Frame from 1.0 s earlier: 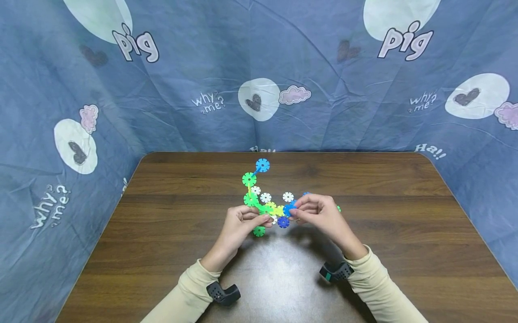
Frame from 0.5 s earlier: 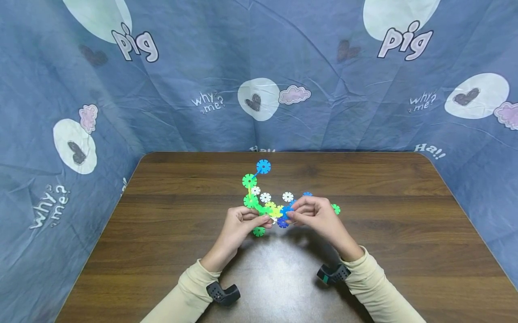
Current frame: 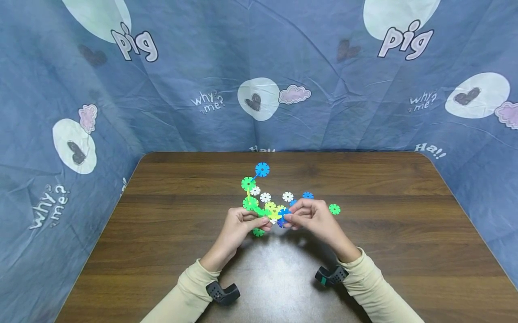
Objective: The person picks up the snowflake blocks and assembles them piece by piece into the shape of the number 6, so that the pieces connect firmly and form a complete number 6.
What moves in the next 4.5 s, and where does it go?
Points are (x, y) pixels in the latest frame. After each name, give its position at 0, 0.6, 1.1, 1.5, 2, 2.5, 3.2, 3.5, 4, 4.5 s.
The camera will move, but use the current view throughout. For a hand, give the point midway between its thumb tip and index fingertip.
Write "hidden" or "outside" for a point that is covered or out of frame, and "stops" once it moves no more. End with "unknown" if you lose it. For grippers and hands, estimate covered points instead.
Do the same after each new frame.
curved chain of snowflake blocks: (250, 203) (252, 198) (254, 193) (251, 193) (252, 188) stops
light blue snowflake block: (285, 214) (284, 215) (281, 219) (277, 221) stops
green snowflake block: hidden hidden hidden hidden (303, 216) (303, 216) (296, 214) (289, 214) (285, 218) (282, 219)
right hand: (279, 216) (280, 214) (277, 220) (272, 222) (300, 205) (296, 215) (291, 213) (284, 214) (280, 218) (277, 220)

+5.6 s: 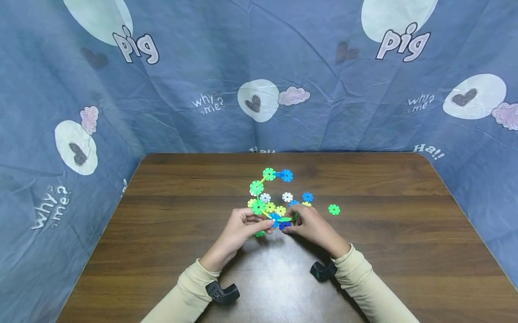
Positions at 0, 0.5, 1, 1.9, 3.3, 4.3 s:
curved chain of snowflake blocks: (257, 188) (250, 181) (251, 181) (250, 181) (252, 179) (257, 175)
light blue snowflake block: (274, 220) (270, 213) (271, 214) (270, 214) (269, 212) (257, 213)
green snowflake block: (283, 219) (280, 213) (280, 214) (279, 214) (277, 214) (267, 217)
dark blue snowflake block: (285, 225) (293, 208) (292, 210) (290, 211) (288, 213) (277, 218)
right hand: (277, 224) (285, 209) (285, 210) (283, 212) (280, 215) (272, 219)

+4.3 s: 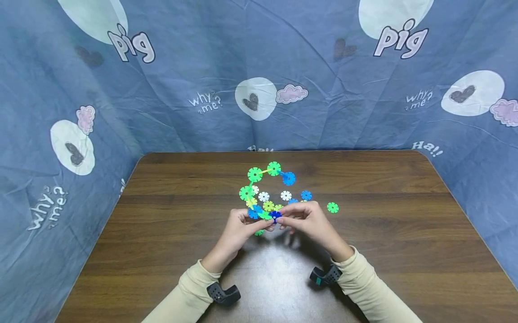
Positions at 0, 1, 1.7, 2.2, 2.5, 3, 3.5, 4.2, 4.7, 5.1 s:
light blue snowflake block: (255, 212) (254, 207) (253, 207) (252, 206) (252, 206) (252, 206) (247, 202) stops
green snowflake block: (265, 215) (262, 212) (262, 211) (262, 211) (262, 211) (262, 211) (257, 206) stops
dark blue snowflake block: (275, 216) (273, 214) (272, 214) (272, 213) (272, 215) (272, 214) (268, 209) stops
green snowflake block: hidden (290, 213) (284, 208) (282, 210) (281, 212) (280, 212) (277, 205) stops
white snowflake block: (270, 219) (270, 219) (270, 219) (270, 219) (270, 219) (270, 219) (270, 219) (274, 219) (293, 199) (291, 201)
right hand: (270, 218) (280, 213) (280, 206) (279, 209) (277, 212) (275, 210) (267, 220) (266, 219) (286, 197) (284, 198)

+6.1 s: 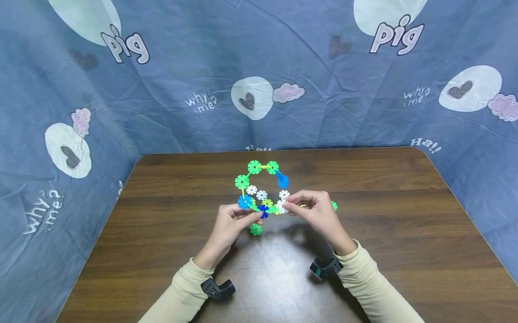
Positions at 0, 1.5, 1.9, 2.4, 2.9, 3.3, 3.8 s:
curved chain of snowflake blocks: (255, 167) (267, 164) (264, 163) (259, 162) (259, 162) (260, 161) (268, 165)
light blue snowflake block: (245, 202) (240, 188) (236, 185) (232, 185) (232, 183) (232, 183) (239, 183)
green snowflake block: (254, 208) (244, 197) (240, 195) (237, 194) (236, 193) (237, 193) (242, 193)
dark blue snowflake block: (264, 211) (250, 205) (245, 204) stops
green snowflake block: (273, 209) (261, 209) (256, 208) (252, 205) (252, 205) (252, 205) (256, 207)
white snowflake block: (282, 206) (270, 210) (266, 209) (263, 207) (262, 207) (262, 207) (266, 210)
right hand: (276, 204) (265, 210) (265, 210) (274, 207) (270, 212) (279, 211) (273, 206)

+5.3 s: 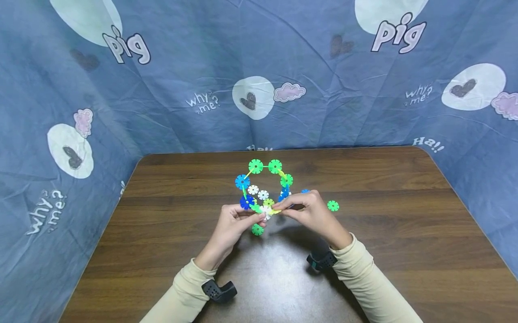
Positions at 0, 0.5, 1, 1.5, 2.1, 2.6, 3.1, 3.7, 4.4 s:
curved chain of snowflake blocks: (274, 166) (264, 160) (264, 160) (265, 161) (267, 164) stops
right hand: (269, 211) (282, 199) (290, 200) (283, 193) (278, 195) (279, 195) (280, 195) (280, 194) (294, 202)

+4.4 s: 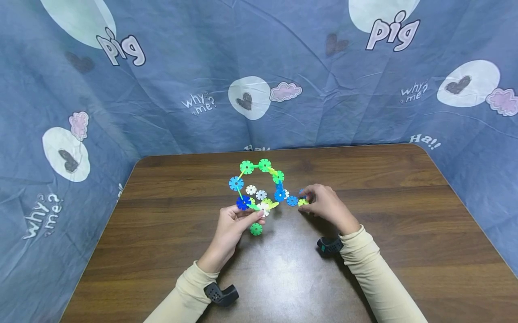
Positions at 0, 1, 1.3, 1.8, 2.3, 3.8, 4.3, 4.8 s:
curved chain of snowflake blocks: (265, 165) (263, 163) (263, 164) (265, 165) (267, 166) (265, 165) (269, 163) (284, 166)
light blue snowflake block: (236, 183) (234, 183) (235, 183) (236, 183) (236, 180) (234, 179) (236, 174) (251, 158)
green snowflake block: (240, 194) (238, 193) (238, 193) (239, 192) (238, 190) (236, 189) (237, 184) (247, 167)
dark blue snowflake block: (244, 203) (242, 202) (242, 203) (243, 202) (240, 199) (238, 198) (239, 194) (243, 177)
green snowflake block: (253, 206) (252, 206) (252, 207) (252, 207) (250, 204) (247, 204) (247, 201) (246, 187)
white snowflake block: (264, 209) (263, 208) (263, 209) (262, 209) (259, 208) (256, 208) (256, 206) (251, 195)
yellow snowflake block: (274, 205) (272, 204) (272, 205) (272, 206) (268, 206) (266, 206) (266, 205) (260, 200)
yellow snowflake block: (303, 204) (290, 195) (283, 198) (281, 201) (277, 204) (274, 204) (274, 203) (270, 202)
right hand: (292, 202) (285, 193) (281, 198) (276, 200) (271, 203) (269, 202) (268, 203) (264, 206)

